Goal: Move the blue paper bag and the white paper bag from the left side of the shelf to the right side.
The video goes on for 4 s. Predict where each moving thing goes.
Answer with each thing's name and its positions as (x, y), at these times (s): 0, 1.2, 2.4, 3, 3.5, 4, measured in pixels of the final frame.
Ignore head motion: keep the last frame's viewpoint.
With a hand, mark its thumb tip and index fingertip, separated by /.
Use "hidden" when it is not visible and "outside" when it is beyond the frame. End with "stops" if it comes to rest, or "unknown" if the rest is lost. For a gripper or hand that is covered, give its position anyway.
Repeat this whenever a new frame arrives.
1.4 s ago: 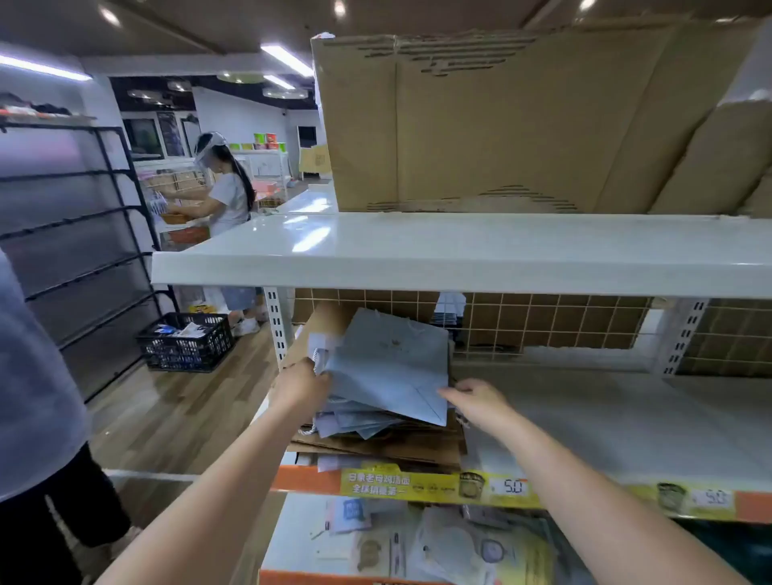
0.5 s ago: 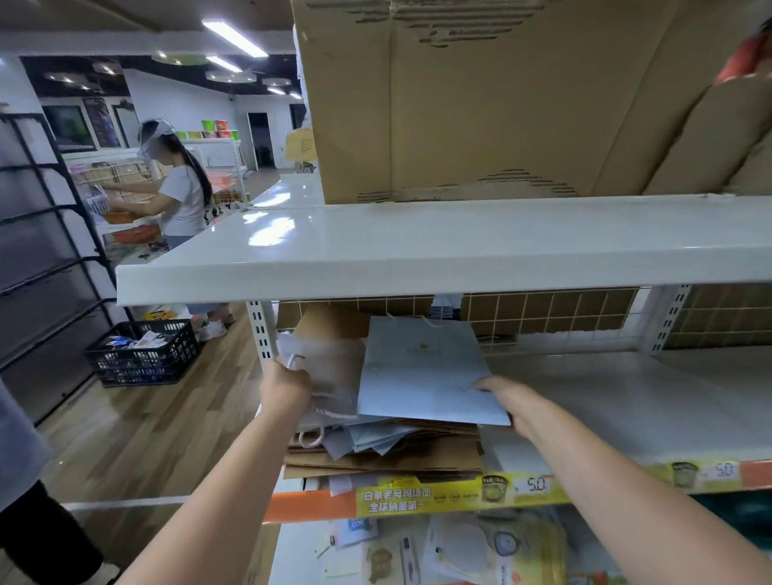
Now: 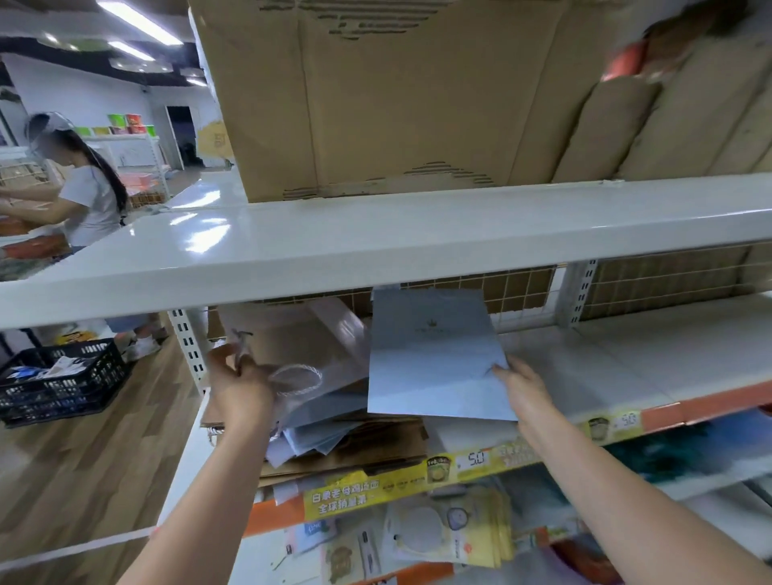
light blue paper bag: (434, 353) (595, 365) (722, 342) outside outside outside
translucent white bag with rope handles: (299, 350) (516, 350) (615, 319) outside outside outside
left hand: (242, 359)/(236, 344) (422, 351)/(410, 356) (554, 314)/(540, 315) (693, 326)/(694, 321) (762, 309)/(737, 311) outside/(751, 275)
right hand: (489, 366)/(491, 355) (632, 369)/(623, 361) (771, 362)/(768, 354) outside outside outside

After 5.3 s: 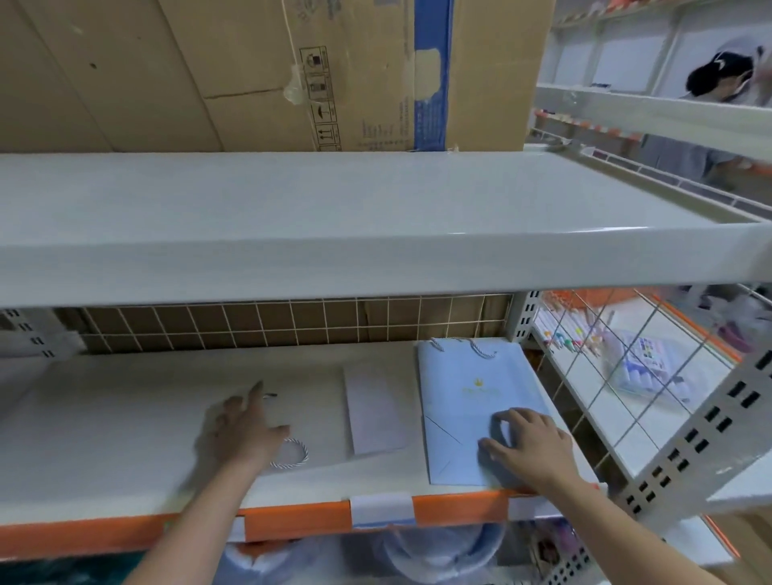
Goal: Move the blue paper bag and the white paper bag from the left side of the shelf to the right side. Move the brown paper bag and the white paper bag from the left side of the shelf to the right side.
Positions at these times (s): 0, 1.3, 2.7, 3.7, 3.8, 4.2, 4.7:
light blue paper bag: (485, 408) (445, 436) hidden hidden hidden hidden hidden
translucent white bag with rope handles: (338, 413) (363, 409) stops
left hand: (287, 425)/(262, 386) (14, 490)/(22, 460) outside outside outside outside outside
right hand: (481, 436)/(492, 412) (239, 448)/(255, 411) outside outside outside outside outside

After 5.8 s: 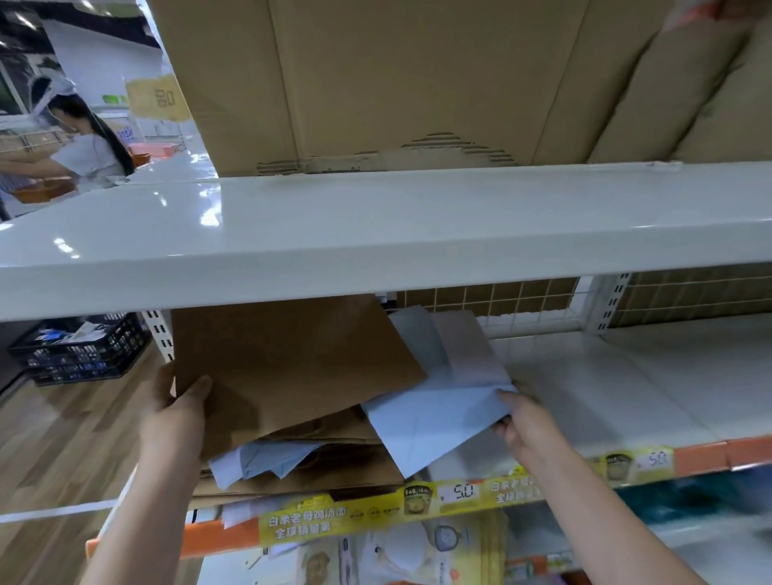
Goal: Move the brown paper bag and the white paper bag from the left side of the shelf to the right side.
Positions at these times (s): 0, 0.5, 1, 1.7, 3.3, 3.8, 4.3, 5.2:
brown paper bag: (289, 368) (263, 366) (264, 369) (353, 354) hidden hidden (671, 386) (675, 384)
translucent white bag with rope handles: (446, 350) (412, 363) (398, 357) (550, 366) outside outside outside outside
light blue paper bag: (428, 416) (369, 435) (350, 414) stops
left hand: (206, 376)/(184, 351) (176, 375)/(157, 346) (163, 376)/(156, 347) (294, 364)/(278, 331) unknown
right hand: (491, 393)/(493, 379) (431, 401)/(430, 393) (423, 368)/(419, 370) (587, 395)/(601, 372) outside outside outside outside

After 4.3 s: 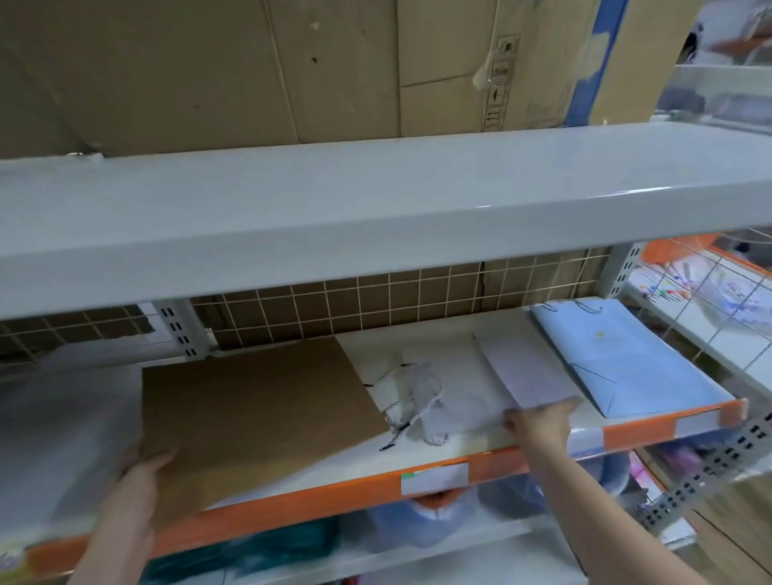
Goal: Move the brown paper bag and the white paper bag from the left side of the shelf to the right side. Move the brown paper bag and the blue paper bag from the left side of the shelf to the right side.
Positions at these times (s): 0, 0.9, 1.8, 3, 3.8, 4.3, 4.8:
brown paper bag: (256, 420) (285, 411) (263, 398) stops
translucent white bag with rope handles: (489, 380) (494, 383) (510, 366) stops
left hand: (172, 446)/(146, 439) (238, 434)/(218, 410) (62, 481)/(59, 452) outside outside outside outside
right hand: (507, 418)/(574, 401) (468, 394)/(481, 395) (259, 423)/(272, 384) outside outside outside outside

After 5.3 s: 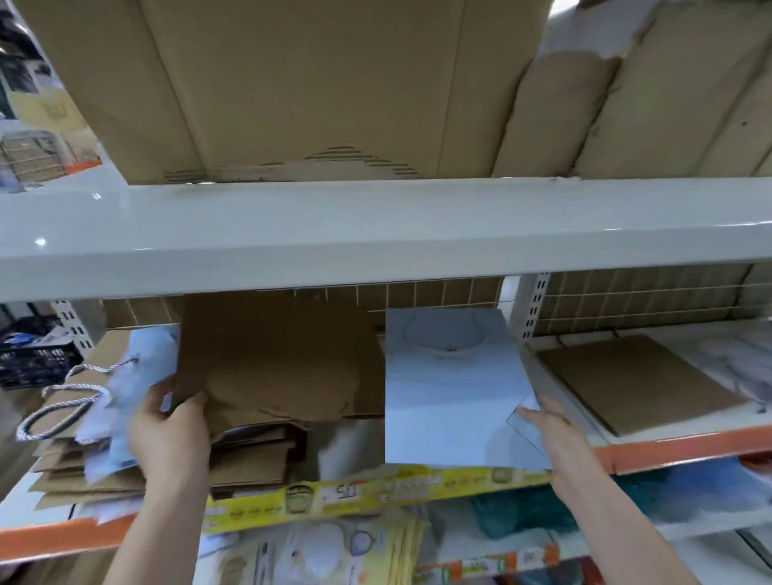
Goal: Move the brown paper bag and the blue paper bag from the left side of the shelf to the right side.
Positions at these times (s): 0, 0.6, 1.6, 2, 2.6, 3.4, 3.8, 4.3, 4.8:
brown paper bag: (280, 359) (410, 367) (536, 376) (558, 384) (554, 384) (560, 385) (563, 385) (556, 385) (567, 371)
light blue paper bag: (456, 388) (607, 408) (730, 380) outside outside outside outside outside outside
left hand: (203, 396)/(194, 371) (388, 395)/(377, 375) (544, 381)/(519, 372) (588, 402)/(571, 389) (609, 397)/(555, 394) (705, 371)/(671, 366) (722, 384)/(688, 372) (725, 384)/(691, 372) (740, 383)/(707, 371)
right hand: (516, 404)/(524, 387) (666, 431)/(667, 413) outside outside outside outside outside outside outside

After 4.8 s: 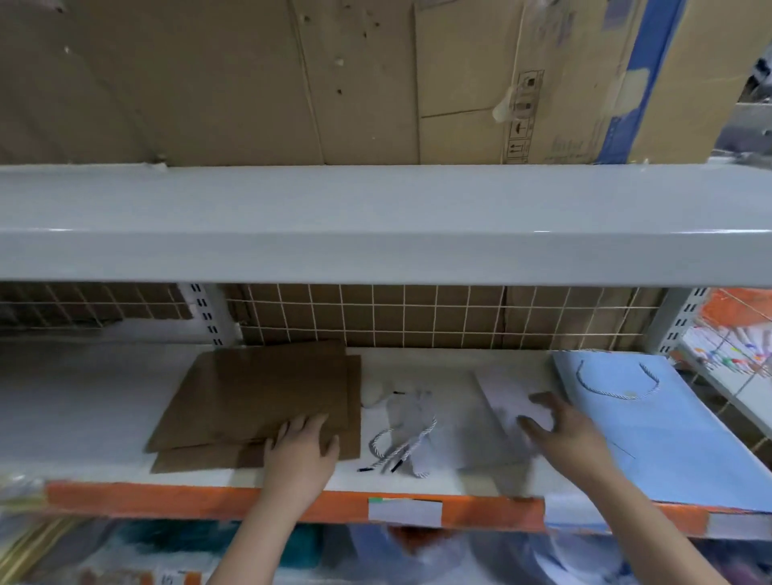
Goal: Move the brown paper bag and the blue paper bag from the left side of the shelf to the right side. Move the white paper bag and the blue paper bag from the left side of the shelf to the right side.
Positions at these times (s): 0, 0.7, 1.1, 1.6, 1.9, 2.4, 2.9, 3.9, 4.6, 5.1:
left hand: (333, 431)/(326, 410) (31, 475)/(46, 452) outside outside outside outside outside outside outside outside
right hand: (517, 419)/(528, 399) (190, 471)/(220, 435) (73, 458)/(112, 417) outside/(17, 384) outside outside outside outside outside outside

